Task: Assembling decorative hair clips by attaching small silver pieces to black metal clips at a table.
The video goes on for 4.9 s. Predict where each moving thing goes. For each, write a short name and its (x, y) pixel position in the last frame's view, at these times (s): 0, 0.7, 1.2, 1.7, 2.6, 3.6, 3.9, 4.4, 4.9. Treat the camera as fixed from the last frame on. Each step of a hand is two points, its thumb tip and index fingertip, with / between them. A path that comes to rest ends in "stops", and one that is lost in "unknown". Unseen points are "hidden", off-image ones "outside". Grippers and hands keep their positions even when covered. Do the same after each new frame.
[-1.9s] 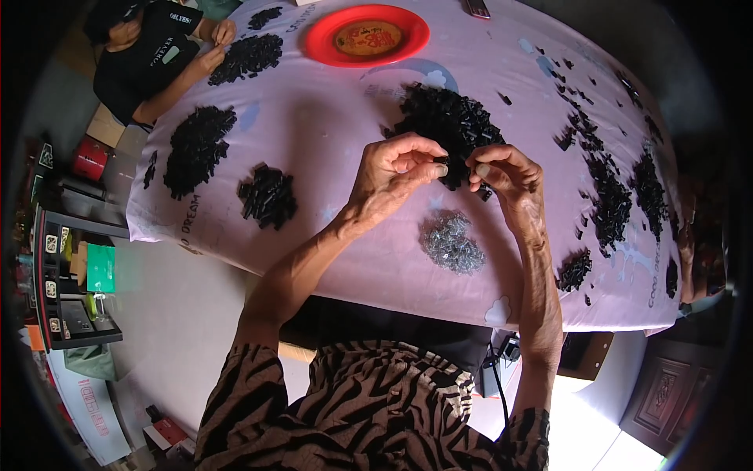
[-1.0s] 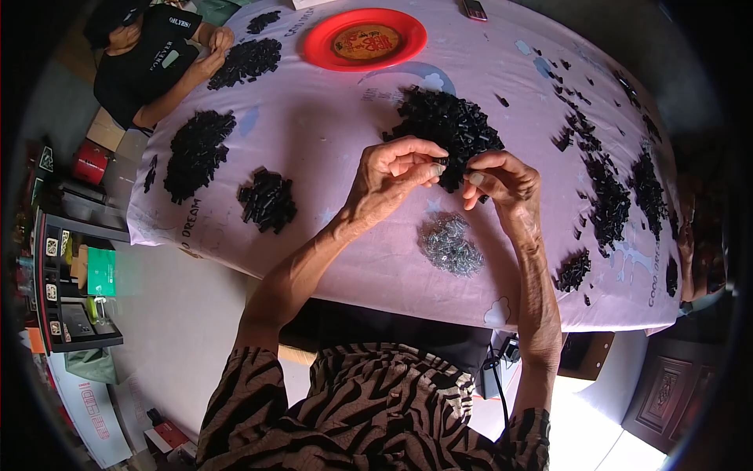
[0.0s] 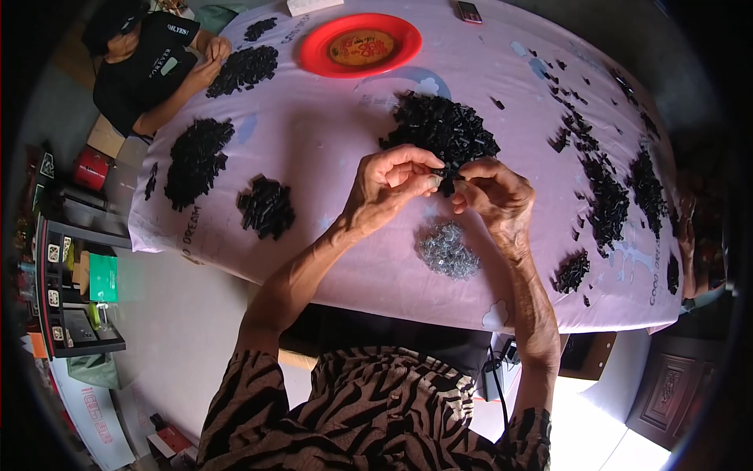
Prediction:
black hair clip body: (438, 172) (442, 175) (444, 178) (446, 185) (442, 192) (444, 196) stops
left hand: (434, 183)/(439, 167) (438, 185)/(443, 171) (438, 183)/(444, 174) (435, 186)/(443, 178) (436, 188)/(438, 175) (437, 191)/(433, 175) (436, 188)/(435, 174) (436, 197)/(438, 182) (440, 199)/(441, 180)
right hand: (461, 184)/(463, 179) (461, 188)/(463, 182) (463, 187)/(462, 184) (457, 196)/(458, 192) (434, 212)/(450, 185) (434, 212)/(448, 181) (433, 212)/(449, 180) (434, 215)/(450, 182) (430, 218)/(450, 181)

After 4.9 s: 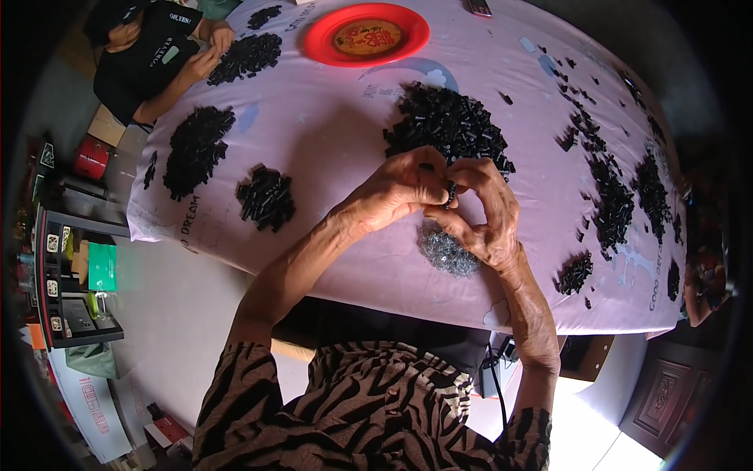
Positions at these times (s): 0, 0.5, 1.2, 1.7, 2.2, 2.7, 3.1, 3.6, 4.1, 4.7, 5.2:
left hand: (442, 195)/(444, 175) (442, 189)/(443, 170) (441, 186)/(446, 166) (443, 190)/(446, 169) (440, 184)/(444, 167) (442, 188)/(447, 169) (442, 192)/(449, 171) (443, 195)/(451, 171) (440, 194)/(448, 171) (442, 182)/(451, 171) (425, 145)/(457, 165)

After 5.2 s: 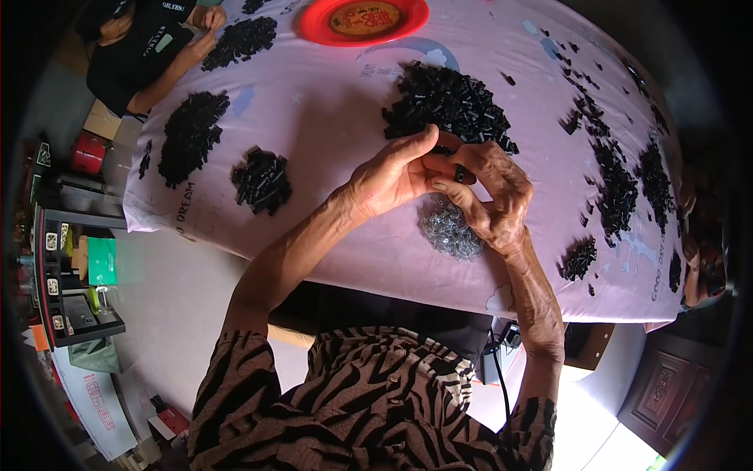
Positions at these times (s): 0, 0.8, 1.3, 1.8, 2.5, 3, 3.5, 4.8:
black hair clip body: (460, 174) (454, 176) (434, 143) (241, 148) hidden hidden hidden hidden
left hand: (426, 123)/(459, 144) (438, 147)/(460, 145) (429, 143)/(433, 138) (240, 153)/(240, 145) (331, 137)/(336, 133) (409, 125)/(416, 127) (437, 162)/(453, 150) (426, 165)/(433, 154)
right hand: (440, 188)/(458, 162) (436, 192)/(454, 162) (452, 172)/(475, 130) (457, 157)/(467, 132) (508, 132)/(504, 121) (518, 130)/(515, 117) (521, 131)/(516, 118) (509, 128)/(505, 118)

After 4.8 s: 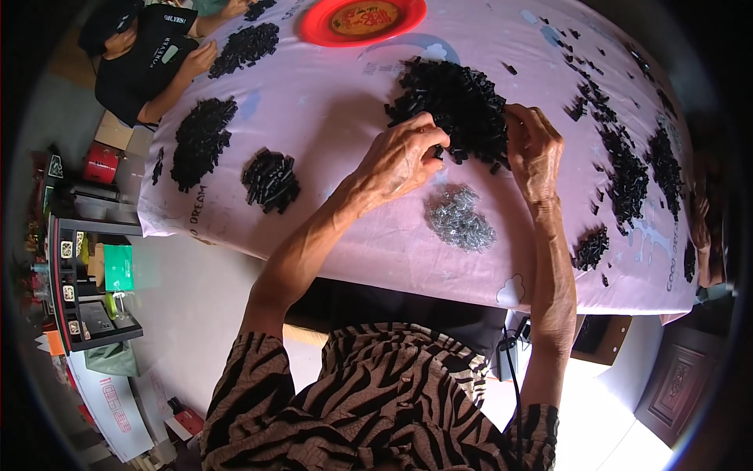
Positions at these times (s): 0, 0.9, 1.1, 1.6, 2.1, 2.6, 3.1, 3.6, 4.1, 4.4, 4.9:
black hair clip body: (439, 151) (427, 127) (429, 125) (431, 125) (435, 134) (443, 131) (447, 138) (455, 143) (461, 141) (458, 144) (461, 149)
left hand: (433, 158)/(440, 146) (423, 134)/(432, 124) (426, 133)/(434, 120) (428, 132)/(434, 121) (432, 141)/(431, 128) (440, 138)/(451, 129) (435, 137)/(444, 129) (445, 141)/(452, 134) (451, 139)/(458, 137) (449, 144)/(457, 140) (454, 152)/(461, 142)
right hand: (514, 117)/(510, 107) (484, 183)/(480, 181) (479, 190)/(473, 183) (490, 185)/(484, 177) (487, 187)/(476, 181) (477, 143)/(475, 139) (482, 147)/(478, 139) (477, 149)/(474, 141) (481, 147)/(477, 143) (473, 146)/(471, 142) (475, 153)/(475, 147)

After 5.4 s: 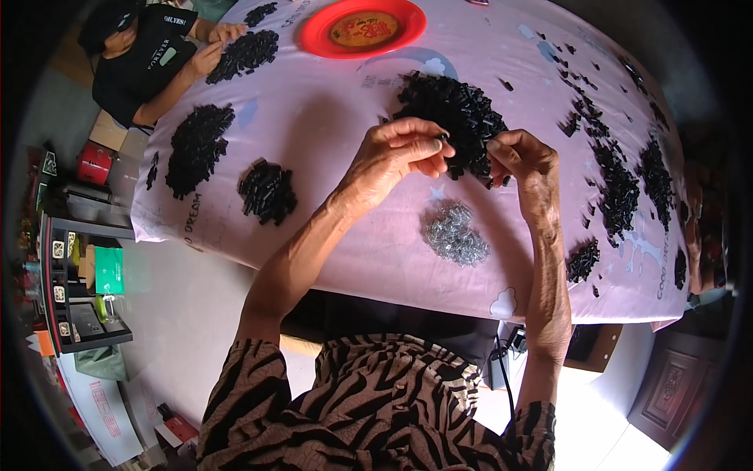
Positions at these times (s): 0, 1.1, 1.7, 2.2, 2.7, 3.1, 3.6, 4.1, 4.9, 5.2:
black hair clip body: (442, 139) (451, 128) (454, 146) (453, 151) (453, 152) (451, 151) (450, 150) (453, 151) (457, 156) (458, 157)
black hair clip half: hidden (438, 176) (472, 150) (469, 153) (467, 155) (463, 154) (459, 156) (467, 157) stops
left hand: (436, 146)/(444, 138) (441, 134)/(449, 126) (449, 154)/(455, 141) (448, 161)/(453, 145) (449, 162)/(451, 148) (449, 159)/(451, 147) (447, 160)/(449, 146) (449, 160)/(453, 145) (449, 165)/(457, 150) (447, 164)/(458, 150)
right hand: (493, 142)/(492, 148) (448, 185)/(444, 171) (486, 153)/(484, 149) (480, 153)/(474, 152) (476, 157)/(471, 156) (473, 156)/(469, 159) (468, 162)/(468, 159) (474, 164)/(473, 155) stops

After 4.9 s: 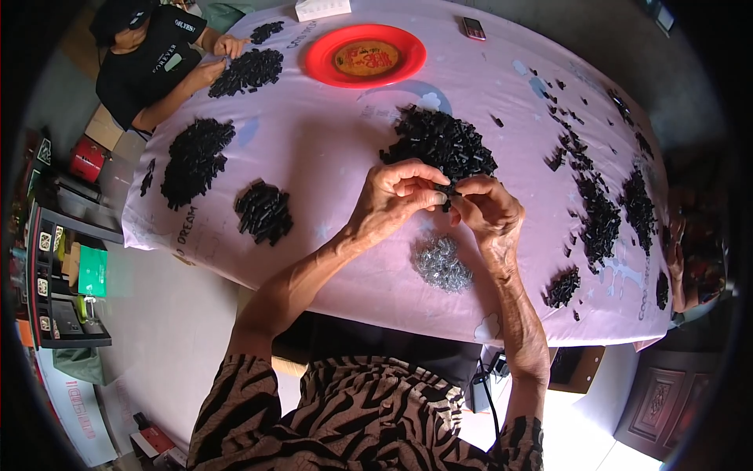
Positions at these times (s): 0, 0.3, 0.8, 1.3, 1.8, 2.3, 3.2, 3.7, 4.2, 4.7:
black hair clip body: (444, 190) (445, 190) (442, 198) (438, 197) (442, 188) (438, 196) (444, 205) (445, 206) (446, 210) (448, 215)
left hand: (437, 197)/(445, 184) (435, 197)/(445, 184) (428, 199)/(440, 193) (430, 199)/(439, 190) (430, 195)/(443, 178) (426, 196)/(437, 183) (433, 205)/(440, 190) (434, 209)/(443, 192) (435, 211)/(441, 197) (438, 206)/(442, 203)
right hand: (459, 199)/(460, 192) (459, 202)/(461, 193) (452, 210)/(455, 204) (451, 209)/(448, 202) (449, 204)/(452, 197) (437, 217)/(445, 210) (429, 222)/(451, 191) (428, 225)/(449, 192) (425, 228)/(449, 197) (429, 226)/(453, 205)

